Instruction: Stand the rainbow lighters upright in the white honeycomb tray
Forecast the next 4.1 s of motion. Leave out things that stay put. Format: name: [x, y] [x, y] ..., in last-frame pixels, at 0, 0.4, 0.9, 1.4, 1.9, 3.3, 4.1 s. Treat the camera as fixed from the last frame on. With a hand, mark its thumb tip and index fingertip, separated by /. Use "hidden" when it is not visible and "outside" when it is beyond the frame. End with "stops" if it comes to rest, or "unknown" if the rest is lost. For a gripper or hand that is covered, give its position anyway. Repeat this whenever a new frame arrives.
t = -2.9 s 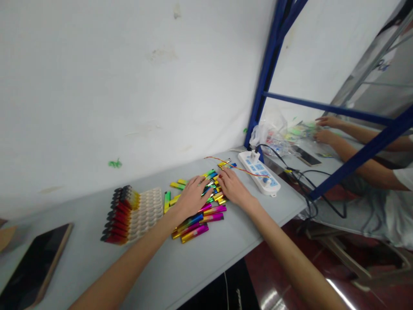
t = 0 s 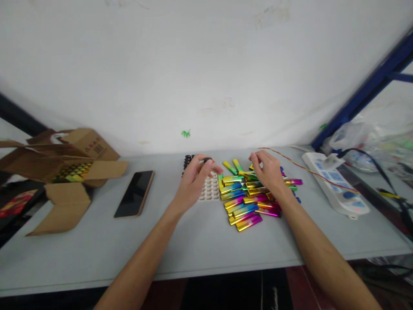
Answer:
gold lighter with black top: [204, 164] [194, 172] [193, 172] [195, 169] stops
left hand: [214, 161]/[214, 165] [197, 171]/[197, 170] [196, 170]/[196, 168] [198, 169]/[198, 162] [251, 188]/[253, 186] [227, 178]/[216, 194] [227, 171]/[220, 177]
right hand: [252, 155]/[250, 163] [251, 156]/[250, 163] [255, 153]/[253, 160] [276, 143]/[271, 153] [305, 138]/[299, 153] [271, 147]/[274, 162] [267, 148]/[271, 163]

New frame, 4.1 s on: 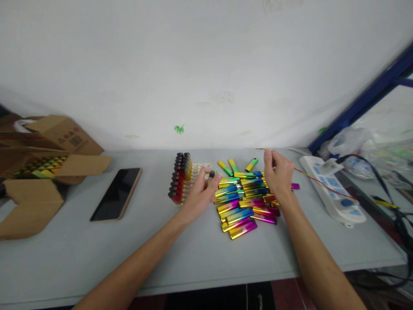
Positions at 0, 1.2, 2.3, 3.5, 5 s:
gold lighter with black top: [209, 179] [187, 176] [186, 172] [186, 172] hidden
gold lighter with black top: hidden hidden hidden [219, 175] [199, 173]
left hand: [222, 175]/[214, 180] [188, 175]/[188, 174] [237, 198]/[238, 192] [231, 178]/[223, 174] [209, 171]/[204, 169]
right hand: [266, 151]/[271, 167] [263, 152]/[267, 167] [274, 147]/[275, 162] [268, 151]/[269, 164] [262, 153]/[266, 167]

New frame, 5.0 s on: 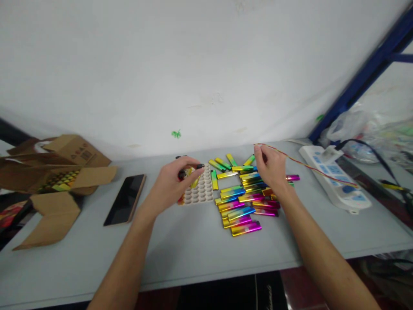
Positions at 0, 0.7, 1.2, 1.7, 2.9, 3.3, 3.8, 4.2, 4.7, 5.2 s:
gold lighter with black top: [196, 173] [187, 181] [185, 178] [185, 178] [185, 178] hidden hidden hidden hidden hidden
gold lighter with black top: [226, 175] [226, 175] [226, 175] [232, 176] [208, 177] [194, 176] [186, 189] [185, 182] stops
left hand: [204, 171]/[201, 169] [187, 184]/[187, 182] [226, 178]/[226, 177] [233, 180]/[235, 177] [208, 165]/[214, 179] [201, 171]/[200, 171] [188, 188]/[190, 188] [186, 186]/[190, 182] [238, 172]/[237, 168] [237, 171]/[237, 169]
right hand: [255, 148]/[261, 161] [253, 148]/[261, 162] [258, 146]/[262, 159] [258, 146]/[262, 158] [254, 149]/[261, 162] [255, 148]/[261, 161] [255, 148]/[261, 161] [259, 145]/[263, 158] [286, 137]/[280, 152] [304, 133]/[290, 149]

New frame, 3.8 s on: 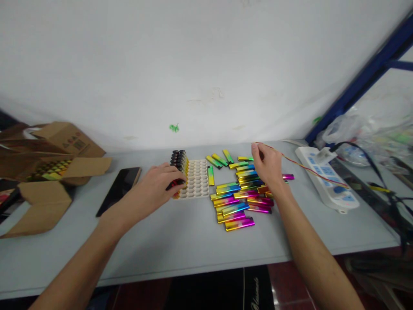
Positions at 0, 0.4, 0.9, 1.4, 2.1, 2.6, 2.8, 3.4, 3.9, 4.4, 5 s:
gold lighter with black top: hidden hidden hidden hidden hidden [274, 172] [268, 166] [213, 178] [198, 174] [208, 171] [181, 184]
left hand: [184, 183]/[186, 183] [182, 181]/[186, 177] [235, 169]/[234, 165] [234, 168]/[233, 167] [255, 182]/[253, 179] [271, 175]/[267, 175] [266, 168]/[263, 169] [220, 164]/[220, 177] [202, 166]/[202, 182] [213, 164]/[215, 170] [188, 182]/[187, 181]
right hand: [252, 146]/[258, 159] [256, 143]/[260, 157] [284, 136]/[276, 151] [301, 133]/[286, 148] [350, 135]/[317, 142] [332, 133]/[302, 144] [331, 133]/[303, 145] [279, 140]/[278, 158] [270, 143]/[272, 160] [265, 143]/[266, 160] [262, 144]/[263, 161]

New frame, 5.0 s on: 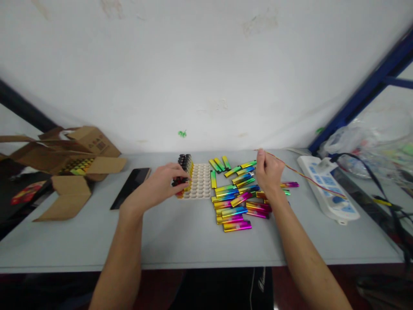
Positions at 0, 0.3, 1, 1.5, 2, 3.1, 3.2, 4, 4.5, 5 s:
gold lighter with black top: hidden hidden hidden hidden [247, 173] [219, 173] [210, 176] [205, 181] [204, 182] [181, 183]
left hand: [192, 183]/[191, 182] [190, 187]/[190, 186] [197, 181]/[197, 176] [232, 182]/[234, 182] [242, 183]/[243, 183] [227, 174]/[221, 172] [217, 170]/[218, 176] [208, 170]/[208, 188] [206, 167]/[209, 185] [184, 182]/[185, 179]
right hand: [260, 151]/[262, 167] [263, 151]/[264, 167] [274, 147]/[273, 164] [293, 134]/[285, 153] [283, 143]/[279, 157] [273, 147]/[274, 163] [270, 149]/[273, 164] [266, 151]/[271, 166] stops

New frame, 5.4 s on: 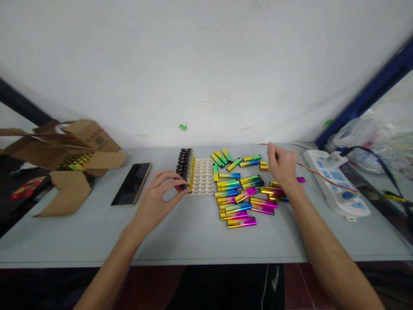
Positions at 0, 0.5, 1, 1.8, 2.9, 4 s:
white honeycomb tray: [199, 177] [199, 177] [199, 177] [199, 177] [195, 175] [188, 177]
left hand: [188, 189]/[188, 184] [188, 187]/[189, 181] [187, 184]/[189, 181] [193, 183]/[195, 172] [220, 168]/[214, 169] [218, 178]/[212, 178]

